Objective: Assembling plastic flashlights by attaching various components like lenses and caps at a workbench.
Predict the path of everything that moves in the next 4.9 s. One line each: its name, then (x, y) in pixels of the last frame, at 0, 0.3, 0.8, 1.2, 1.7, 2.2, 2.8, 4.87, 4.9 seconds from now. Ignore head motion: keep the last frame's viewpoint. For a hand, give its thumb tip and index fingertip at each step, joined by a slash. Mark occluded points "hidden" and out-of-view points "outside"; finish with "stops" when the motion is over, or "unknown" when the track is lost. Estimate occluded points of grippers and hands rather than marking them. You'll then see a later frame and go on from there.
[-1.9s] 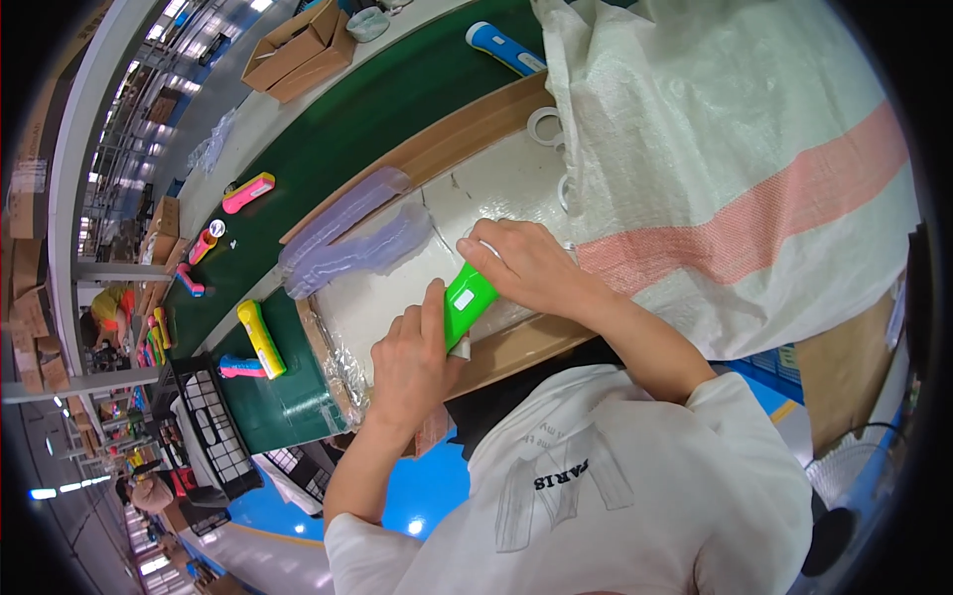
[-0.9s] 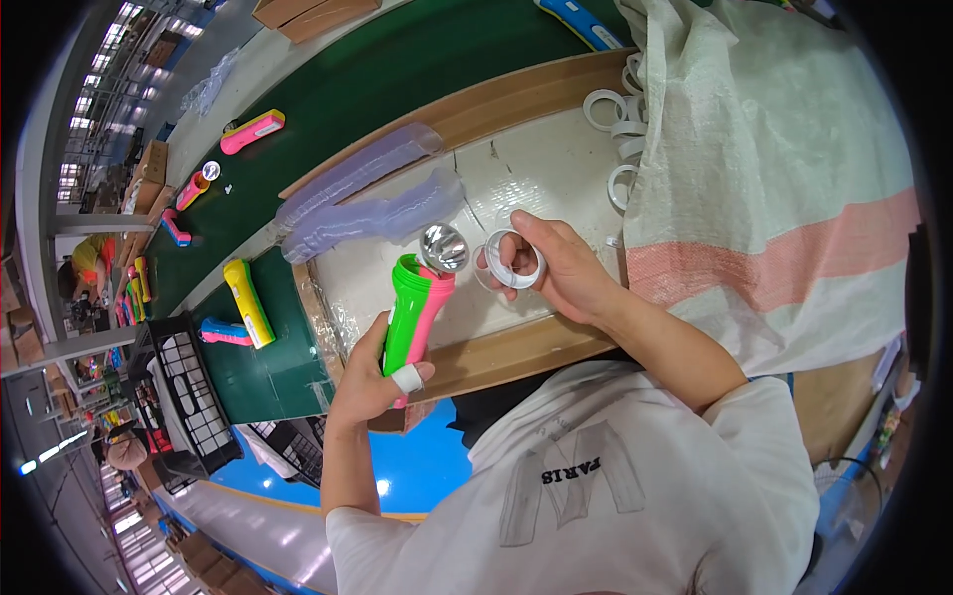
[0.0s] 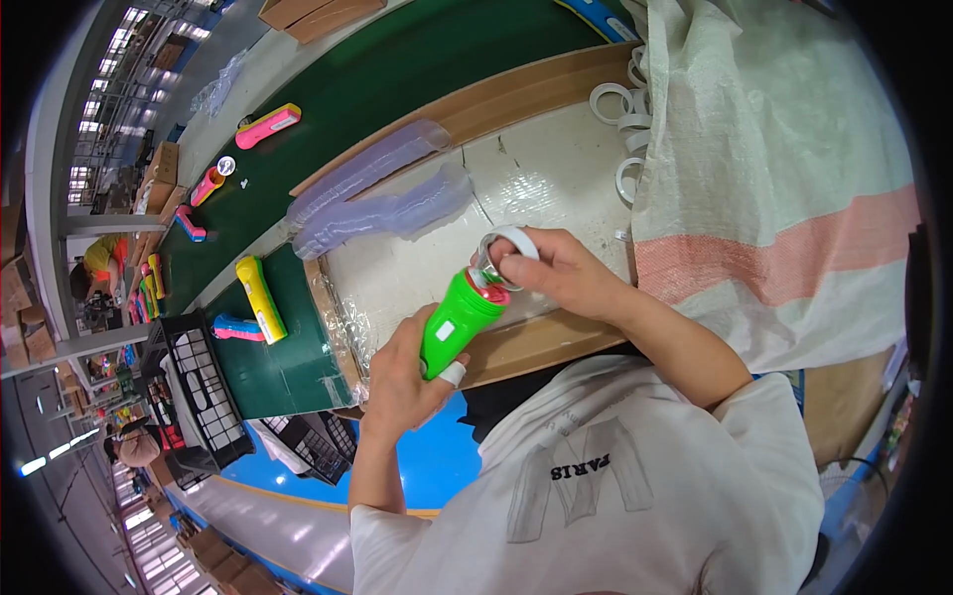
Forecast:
green and pink flashlight: (457, 323) (420, 328) (399, 339) (401, 339) (415, 337) (475, 363) (512, 351) (549, 315) (548, 326)
white plastic ring cap: (509, 256) (561, 244) (550, 284) (550, 284) (551, 282) (547, 290) (573, 302) (582, 251) (577, 248)
clear round lens: hidden hidden hidden (528, 232) (551, 281) (547, 290) hidden hidden hidden
left hand: (463, 360)/(435, 305) (444, 371)/(411, 315) (428, 379)/(396, 332) (431, 379)/(398, 334) (441, 378)/(408, 330) (461, 410)/(445, 338) (472, 403)/(486, 318) (558, 339)/(558, 282) (546, 342)/(573, 299)
right hand: (504, 260)/(493, 261) (554, 215)/(549, 255) (538, 232)/(547, 211) (543, 250)/(521, 207) (562, 311)/(539, 257) (552, 329)/(526, 258) (578, 343)/(562, 282) (597, 201)/(542, 215) (609, 211)/(546, 215)

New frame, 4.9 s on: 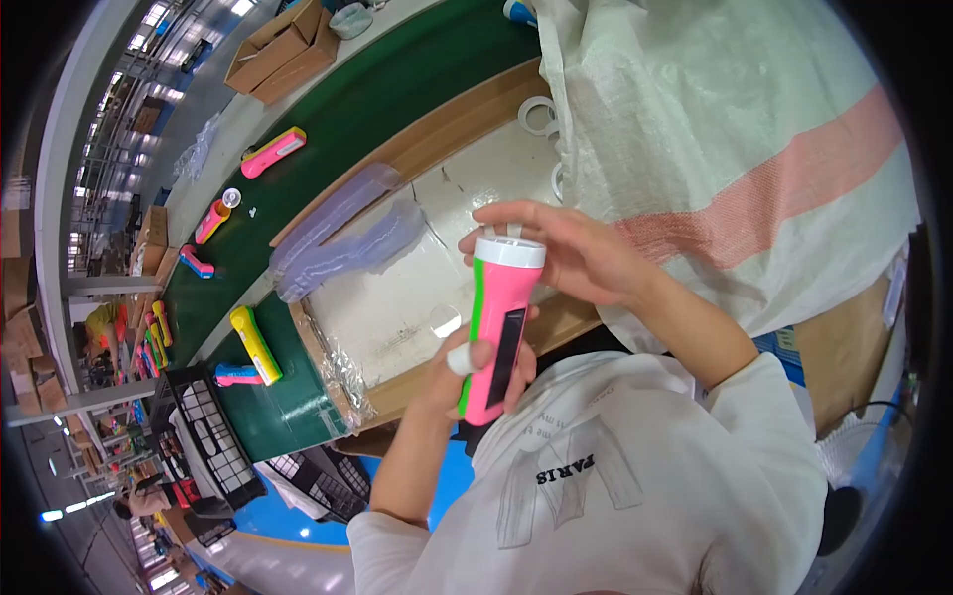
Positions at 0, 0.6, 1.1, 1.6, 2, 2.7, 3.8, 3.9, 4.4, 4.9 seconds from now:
green and pink flashlight: (497, 327) (543, 350) (560, 339) (567, 360) (540, 317) (504, 301) (497, 290) (499, 289) (450, 210) (435, 66)
white plastic ring cap: (509, 251) (545, 267) (568, 271) (582, 281) (547, 251) (505, 229) (501, 283) (500, 282) (434, 157) (448, 27)
white plastic ring cap: (538, 115) (538, 115) (538, 115) (538, 115) (538, 115) (538, 115) (538, 115) (538, 115) (538, 115) (502, 141)
clear round lens: hidden hidden hidden hidden hidden hidden (501, 283) (500, 282) (433, 154) hidden
clear round lens: (447, 321) (447, 321) (447, 321) (447, 321) (447, 321) (447, 321) (447, 321) (447, 321) (439, 305) (432, 289)
left hand: (494, 341)/(521, 300) (560, 397)/(561, 336) (574, 388)/(558, 328) (539, 427)/(602, 367) (555, 368)/(547, 310) (475, 304)/(529, 315) (513, 296)/(504, 257) (511, 296)/(504, 257) (481, 234)/(463, 208) (425, 287)/(429, 255)
right hand: (527, 211)/(478, 228) (543, 266)/(536, 254) (569, 276)/(571, 262) (614, 284)/(581, 271) (576, 242)/(536, 227) (513, 290)/(511, 205) (511, 316)/(500, 236) (511, 314)/(501, 236) (529, 188)/(518, 146) (512, 164)/(511, 142)

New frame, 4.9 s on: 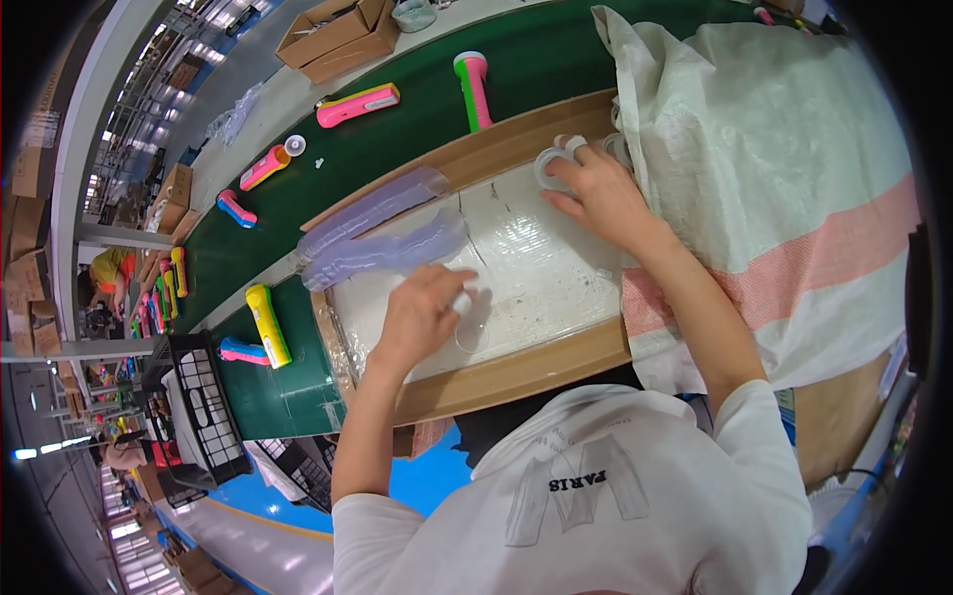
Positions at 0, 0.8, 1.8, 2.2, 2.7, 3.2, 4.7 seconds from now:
yellow and pink flashlight: (357, 104) (357, 104) (376, 89) (385, 109) (423, 271) (502, 328) (592, 339)
white plastic ring cap: (555, 168) (512, 256) (543, 201) (544, 210) (539, 237) (557, 279) hidden
clear round lens: (463, 303) (511, 256) (541, 222) (541, 220) (538, 237) hidden hidden
left hand: (457, 300)/(466, 270) (521, 284)/(502, 236) (397, 76)/(385, 82) (363, 150)/(364, 142) (384, 392)/(379, 359) (425, 409)/(436, 389) (502, 383)/(542, 354)
right hand: (561, 192)/(563, 170) (518, 287)/(512, 212) (537, 265)/(537, 191) (539, 264)/(537, 193) (533, 276)/(530, 204) (538, 309)/(535, 237) (573, 276)/(551, 288)

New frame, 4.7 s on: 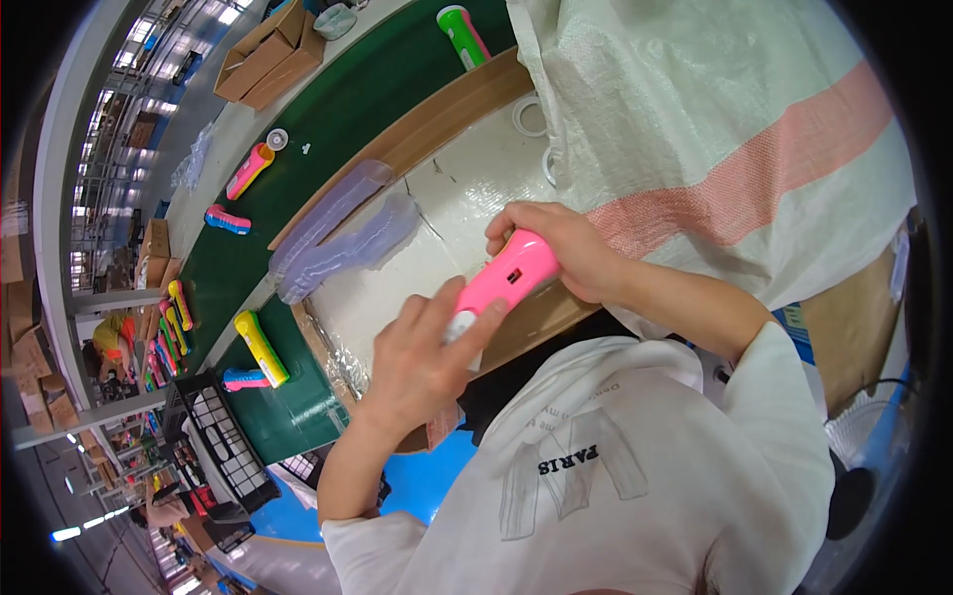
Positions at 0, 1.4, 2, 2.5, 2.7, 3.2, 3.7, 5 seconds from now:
yellow and pink flashlight: (499, 283) (498, 261) (547, 303) (485, 300) (465, 283) (465, 272) (416, 282) outside
white plastic ring cap: hidden (515, 195) (553, 248) (470, 225) (447, 219) (472, 262) (411, 278) (401, 25)
white plastic ring cap: hidden hidden hidden hidden hidden hidden (526, 117) (457, 159)
clear round lens: hidden hidden (552, 245) (473, 220) (447, 212) (472, 262) (411, 278) (400, 26)
left hand: (470, 354)/(498, 316) (503, 311)/(475, 267) (555, 361)/(539, 317) (454, 330)/(515, 293) (443, 310)/(480, 271) (466, 285)/(438, 246) (432, 266)/(396, 234) (366, 195)/(372, 183)
right hand: (514, 231)/(497, 249) (521, 175)/(496, 183) (542, 259)/(547, 241) (525, 206)/(493, 199) (503, 200)/(483, 189) (485, 188)/(481, 155) (518, 166)/(520, 145) (461, 189)/(448, 134)

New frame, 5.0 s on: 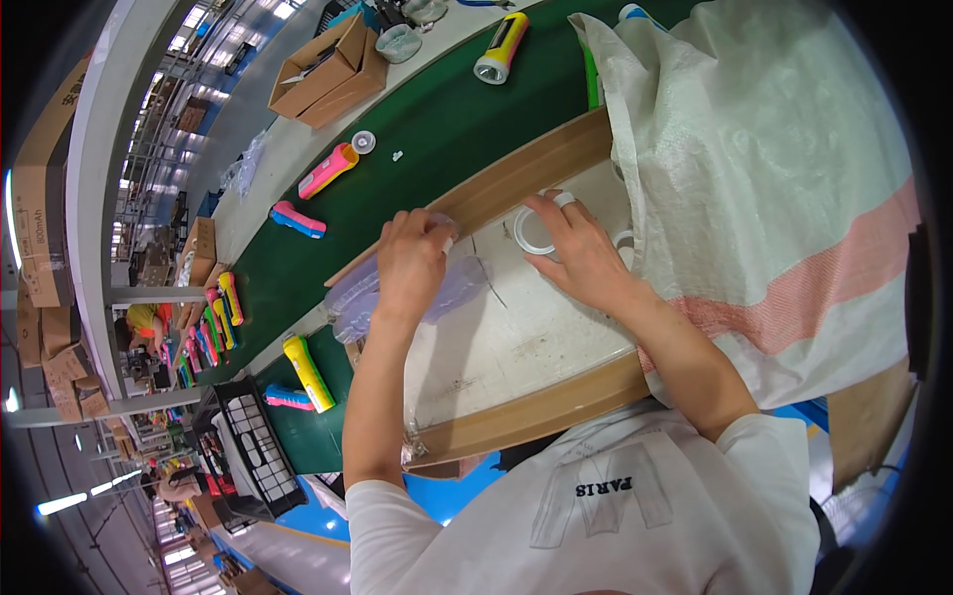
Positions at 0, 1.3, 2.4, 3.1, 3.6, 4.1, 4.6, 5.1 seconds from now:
yellow and pink flashlight: (328, 170) (389, 200) (559, 419) (591, 327) (608, 338) (611, 363) (647, 468) (646, 387)
white plastic ring cap: (538, 228) (536, 222) (617, 408) (630, 333) (634, 293) (624, 298) (670, 379) (661, 301)
clear round lens: (444, 232) (536, 222) hidden hidden hidden hidden hidden hidden
left hand: (439, 245)/(446, 234) (409, 222)/(387, 169) (534, 423)/(551, 364) (550, 355)/(592, 304) (594, 358)/(591, 295) (613, 400)/(587, 342) (627, 487)/(663, 435) (633, 414)/(655, 373)
right hand: (537, 256)/(532, 201) (535, 258)/(534, 185) (569, 446)/(567, 381) (609, 270)/(582, 276) (630, 255)/(595, 268) (645, 288)/(616, 265) (695, 372)/(672, 360) (701, 297)/(665, 287)

